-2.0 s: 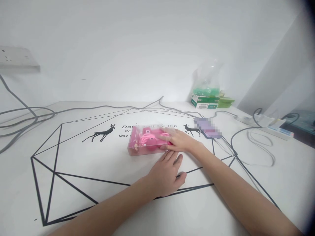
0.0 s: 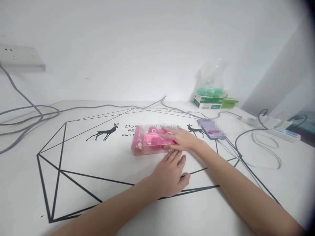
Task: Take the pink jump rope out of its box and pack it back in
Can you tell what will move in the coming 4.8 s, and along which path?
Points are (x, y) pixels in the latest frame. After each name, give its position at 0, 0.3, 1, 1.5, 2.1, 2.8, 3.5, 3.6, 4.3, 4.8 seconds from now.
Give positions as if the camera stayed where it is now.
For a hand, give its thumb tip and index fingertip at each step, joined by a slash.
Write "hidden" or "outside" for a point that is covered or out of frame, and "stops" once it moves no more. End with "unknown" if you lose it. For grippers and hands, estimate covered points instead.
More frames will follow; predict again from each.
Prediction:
pink jump rope: (159, 138) (159, 138) (160, 138) (161, 137) (162, 137) (161, 138) (160, 138) (160, 138) (165, 137) (164, 137)
right hand: (166, 148)/(158, 135) (164, 148)/(156, 135) (167, 147)/(161, 136) (166, 147)/(160, 135) (167, 146)/(165, 139) (165, 149)/(158, 133) (164, 149)/(159, 130) (165, 149)/(160, 131) (170, 147)/(164, 133) (169, 149)/(165, 136)

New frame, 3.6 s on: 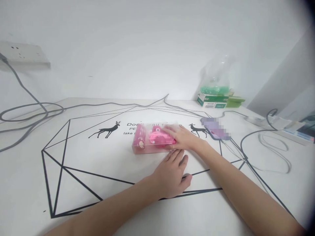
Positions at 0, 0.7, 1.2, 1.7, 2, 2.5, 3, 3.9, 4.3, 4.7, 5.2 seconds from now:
pink jump rope: (162, 137) (167, 136) (166, 136) (168, 136) (169, 136) (169, 135) (176, 135) (182, 122) (176, 118) (165, 122) (158, 123)
left hand: (190, 176)/(188, 158) (190, 177)/(188, 158) (190, 176)/(188, 158) (189, 176)/(189, 158) (189, 176)/(189, 158) (190, 177)/(188, 158) (190, 176)/(188, 158) (184, 172)/(190, 162) (185, 121)/(167, 103) (169, 125)/(158, 104) (155, 119)/(148, 105)
right hand: (166, 149)/(161, 130) (172, 147)/(166, 132) (171, 148)/(167, 135) (171, 149)/(170, 137) (173, 147)/(173, 136) (173, 147)/(172, 134) (179, 145)/(180, 136) (188, 134)/(191, 133) (181, 135)/(183, 133) (164, 139)/(166, 131) (164, 127)/(156, 119)

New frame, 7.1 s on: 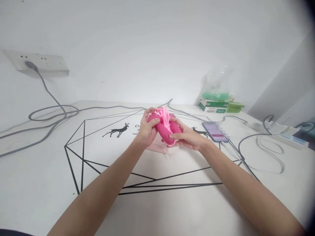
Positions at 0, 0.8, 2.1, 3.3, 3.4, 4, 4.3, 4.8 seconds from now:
left hand: (160, 120)/(155, 111) (162, 118)/(153, 108) (166, 122)/(157, 108) (156, 113)/(152, 104) (154, 111)/(151, 102) (156, 111)/(156, 104) (166, 118)/(160, 108) (162, 117)/(157, 107)
right hand: (170, 137)/(166, 119) (165, 136)/(165, 118) (168, 141)/(163, 135) (164, 139)/(163, 132) (164, 139)/(163, 132) (166, 139)/(163, 131) (165, 138)/(161, 131) (175, 143)/(165, 134)

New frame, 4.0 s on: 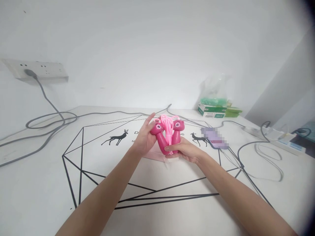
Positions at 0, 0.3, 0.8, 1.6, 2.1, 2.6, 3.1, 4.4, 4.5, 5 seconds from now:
left hand: (156, 122)/(156, 114) (166, 128)/(160, 117) (162, 128)/(157, 116) (162, 128)/(155, 115) (165, 128)/(157, 115) (143, 115)/(150, 110) (163, 124)/(158, 114) (162, 127)/(155, 118) (162, 127)/(155, 118) (164, 128)/(163, 116)
right hand: (166, 150)/(163, 141) (166, 150)/(161, 141) (175, 155)/(165, 144) (173, 153)/(165, 143) (164, 151)/(161, 140) (166, 147)/(165, 139) (166, 148)/(163, 139) (163, 152)/(159, 142) (163, 152)/(159, 141) (168, 155)/(165, 147)

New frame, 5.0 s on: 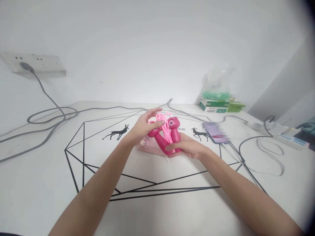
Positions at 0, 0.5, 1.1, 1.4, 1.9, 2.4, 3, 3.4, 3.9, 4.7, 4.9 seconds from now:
pink jump rope: (166, 134) (163, 140) (166, 136) (165, 133) (166, 130) (167, 129) (168, 130) (167, 127) (168, 128) (176, 133) (181, 134)
left hand: (164, 122)/(163, 110) (169, 133)/(172, 124) (169, 128)/(168, 118) (166, 125)/(165, 116) (169, 125)/(165, 112) (164, 118)/(163, 110) (168, 122)/(165, 115) (165, 120)/(160, 114) (165, 123)/(160, 116) (176, 128)/(169, 117) (174, 143)/(173, 125)
right hand: (168, 150)/(165, 142) (166, 158)/(160, 149) (170, 149)/(166, 135) (170, 144)/(167, 130) (173, 138)/(169, 128) (176, 137)/(170, 128) (175, 135)/(172, 128) (182, 119)/(173, 125) (184, 120)/(176, 124) (186, 125)/(186, 126) (190, 128)/(190, 128)

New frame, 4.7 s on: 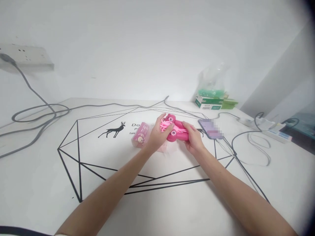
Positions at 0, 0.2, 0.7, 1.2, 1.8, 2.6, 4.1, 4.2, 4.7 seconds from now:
pink jump rope: (174, 129) (178, 131) (181, 132) (182, 133) (185, 130) (189, 127) (174, 135) (174, 135) (172, 137)
left hand: (173, 124)/(167, 113) (171, 139)/(170, 122) (168, 148)/(165, 129) (174, 139)/(171, 130) (166, 141)/(171, 133) (170, 135)/(173, 125) (169, 138)/(173, 129) (169, 138)/(173, 129) (170, 142)/(172, 128)
right hand: (183, 121)/(183, 122) (187, 124)/(187, 124) (189, 126)/(190, 126) (190, 127)/(191, 126) (193, 125)/(194, 125) (199, 122)/(199, 123) (184, 123)/(175, 123) (185, 122)/(174, 122) (174, 145)/(175, 126)

